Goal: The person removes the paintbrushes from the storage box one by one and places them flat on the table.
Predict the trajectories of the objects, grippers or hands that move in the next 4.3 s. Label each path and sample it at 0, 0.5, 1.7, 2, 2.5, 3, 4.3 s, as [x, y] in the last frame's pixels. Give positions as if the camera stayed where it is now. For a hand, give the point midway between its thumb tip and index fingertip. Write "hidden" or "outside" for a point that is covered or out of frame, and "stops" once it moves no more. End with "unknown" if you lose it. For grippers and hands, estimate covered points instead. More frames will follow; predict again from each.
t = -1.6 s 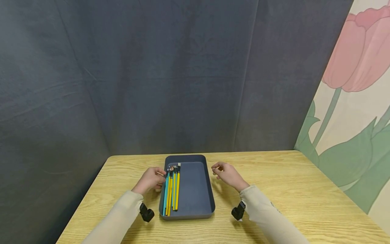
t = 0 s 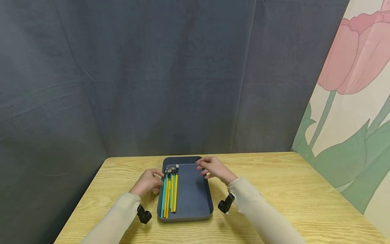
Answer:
right hand: [202, 163] [191, 162] [182, 171] [182, 173] [180, 177] [179, 179] [182, 177]

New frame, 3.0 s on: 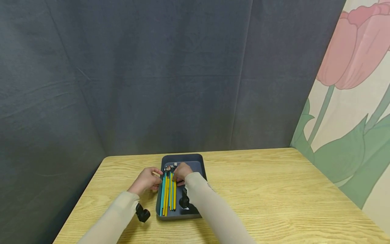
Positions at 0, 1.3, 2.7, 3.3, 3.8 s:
thick yellow paintbrush: [175, 187] [179, 184] [216, 166] [214, 179] [213, 182]
right hand: [177, 177] [180, 175] [219, 155] [216, 168] [215, 172]

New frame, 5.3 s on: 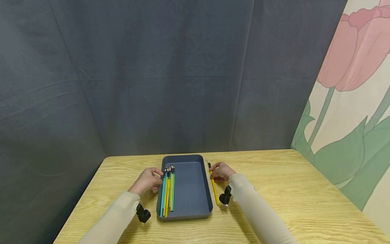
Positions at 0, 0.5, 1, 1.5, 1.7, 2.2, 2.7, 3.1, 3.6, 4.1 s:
right hand: [215, 175] [216, 173] [216, 165] [202, 162] [194, 163] [181, 169] [178, 176] [176, 180] stops

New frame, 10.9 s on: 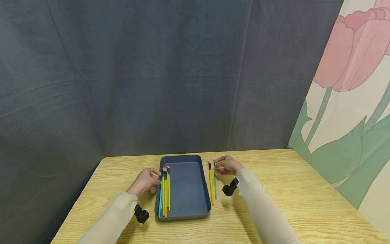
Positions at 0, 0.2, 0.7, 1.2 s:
right hand: [219, 165] [216, 162] [200, 160] [183, 166]

